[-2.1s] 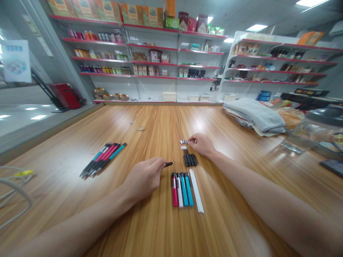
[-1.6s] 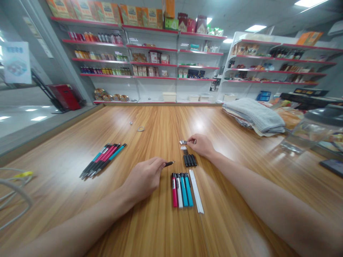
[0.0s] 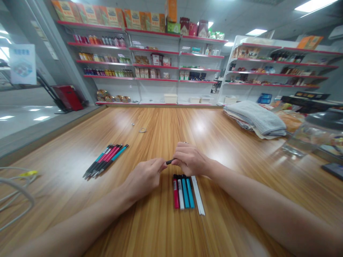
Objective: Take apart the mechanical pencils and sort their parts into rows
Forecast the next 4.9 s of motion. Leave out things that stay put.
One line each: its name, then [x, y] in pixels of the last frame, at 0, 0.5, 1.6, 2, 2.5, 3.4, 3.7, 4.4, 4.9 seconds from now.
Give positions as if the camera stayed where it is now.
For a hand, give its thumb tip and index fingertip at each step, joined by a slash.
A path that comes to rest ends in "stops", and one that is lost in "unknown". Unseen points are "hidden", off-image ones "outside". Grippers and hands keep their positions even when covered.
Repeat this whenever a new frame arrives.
white pencil barrel with black clip: hidden hidden [162, 169] [161, 170] [157, 175] [150, 181] [142, 193] stops
black pencil grip: [168, 163] [169, 165] [169, 162] [169, 161] [169, 161] [171, 157] [171, 155] [200, 149] [201, 153]
left hand: [163, 166]/[163, 170] [171, 165]/[164, 175] [167, 158]/[168, 167] [166, 158]/[166, 170] [166, 159]/[167, 169] [167, 161]/[162, 172] [167, 158]/[158, 174] stops
right hand: [174, 163]/[178, 164] [171, 162]/[176, 163] [173, 160]/[170, 160] [174, 159]/[171, 158] [174, 158]/[172, 158] [176, 154]/[174, 155] [176, 153]/[173, 154] [201, 148]/[199, 145] [202, 155]/[199, 155]

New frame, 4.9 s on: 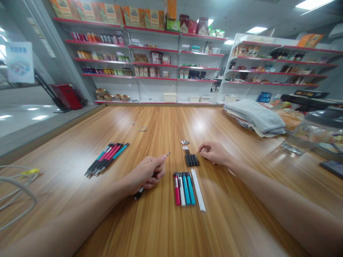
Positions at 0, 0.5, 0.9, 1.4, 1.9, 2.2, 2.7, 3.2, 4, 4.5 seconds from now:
black pencil grip: [202, 151] [204, 159] [202, 160] [199, 160] [202, 162] [205, 164] [204, 154] [201, 158] [199, 160] [199, 160]
right hand: [202, 153]/[199, 153] [201, 153]/[200, 154] [200, 153]/[199, 155] [201, 153]/[198, 154] [201, 155]/[201, 156] [201, 158]/[200, 154] [209, 158]/[199, 151] [205, 154]/[198, 155] [201, 156]/[194, 153] [202, 159]/[193, 154]

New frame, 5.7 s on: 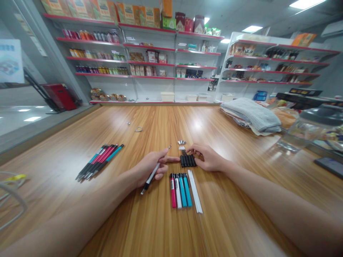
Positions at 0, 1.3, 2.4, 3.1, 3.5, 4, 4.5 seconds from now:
thin white refill tube: [169, 148] [170, 157] stops
left hand: [168, 149]/[159, 162] [167, 159]/[163, 167] stops
right hand: [198, 160]/[188, 154] [194, 149]/[192, 151] [192, 149]/[189, 149] stops

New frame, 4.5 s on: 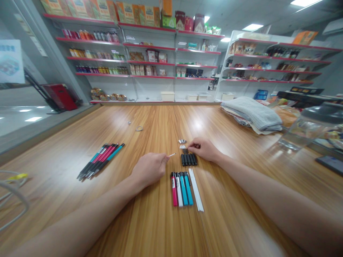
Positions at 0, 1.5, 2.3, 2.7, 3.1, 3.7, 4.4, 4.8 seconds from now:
white pencil barrel with black clip: hidden hidden hidden hidden hidden hidden [158, 160] [165, 157]
thin white refill tube: [171, 155] [189, 156] [206, 186] [204, 189] [201, 190] stops
left hand: [168, 158]/[163, 165] [170, 160]/[168, 163] [169, 160]/[165, 164] [169, 159]/[164, 165] [169, 160]/[165, 165] [167, 157]/[163, 165] [160, 146]/[163, 148] [160, 144]/[163, 144]
right hand: [190, 148]/[189, 148] [197, 154]/[196, 157] [209, 180]/[220, 184] [203, 184]/[218, 182] [199, 186]/[214, 183] [199, 186]/[213, 182] [190, 163]/[199, 163] [179, 171]/[164, 169]

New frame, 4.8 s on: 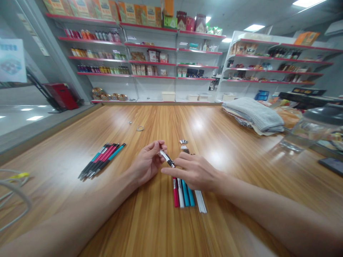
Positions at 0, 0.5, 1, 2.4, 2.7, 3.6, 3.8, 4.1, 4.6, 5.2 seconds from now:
white pencil barrel with black clip: [166, 158] [178, 156] hidden hidden hidden hidden hidden hidden hidden [173, 150]
left hand: [161, 145]/[164, 145] [173, 157]/[176, 161] [170, 159]/[175, 152] [168, 156]/[170, 149] [168, 158]/[170, 152] [167, 161]/[171, 153] [168, 161]/[171, 153] [168, 160]/[171, 153] [172, 157]/[175, 150] [170, 152]/[172, 153]
right hand: [180, 171]/[166, 169] [184, 157]/[181, 154] [193, 154]/[186, 150] [194, 145]/[198, 147] [196, 147]/[197, 148] [192, 148]/[192, 147] [190, 147]/[190, 146] [190, 148]/[189, 147] [194, 140]/[185, 133] [183, 154]/[178, 148]

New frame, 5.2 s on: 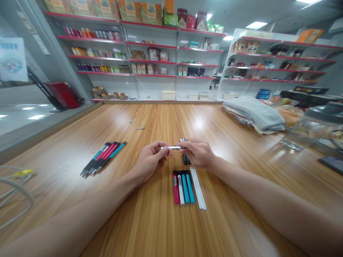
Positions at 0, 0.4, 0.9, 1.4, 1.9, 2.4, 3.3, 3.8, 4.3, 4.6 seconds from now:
white pencil barrel with black clip: [174, 148] [170, 154] [165, 160] [166, 185] [170, 192] [170, 191] [171, 189] stops
bunch of pink and teal mechanical pencils: [103, 157] [103, 157] [103, 157] [103, 157] [103, 157] [103, 157] [103, 157] [109, 156] [114, 155] [117, 154]
left hand: [171, 150]/[172, 151] [172, 155]/[172, 157] [169, 160]/[170, 160] [170, 165]/[171, 167] [171, 169]/[172, 173] [171, 170]/[175, 170] [153, 155]/[153, 151] unknown
right hand: [183, 152]/[178, 147] [184, 151]/[183, 151] [194, 139]/[192, 144] [192, 140]/[192, 145] [192, 140]/[192, 146] [191, 140]/[193, 147] [192, 141]/[194, 148] [191, 141]/[199, 150] stops

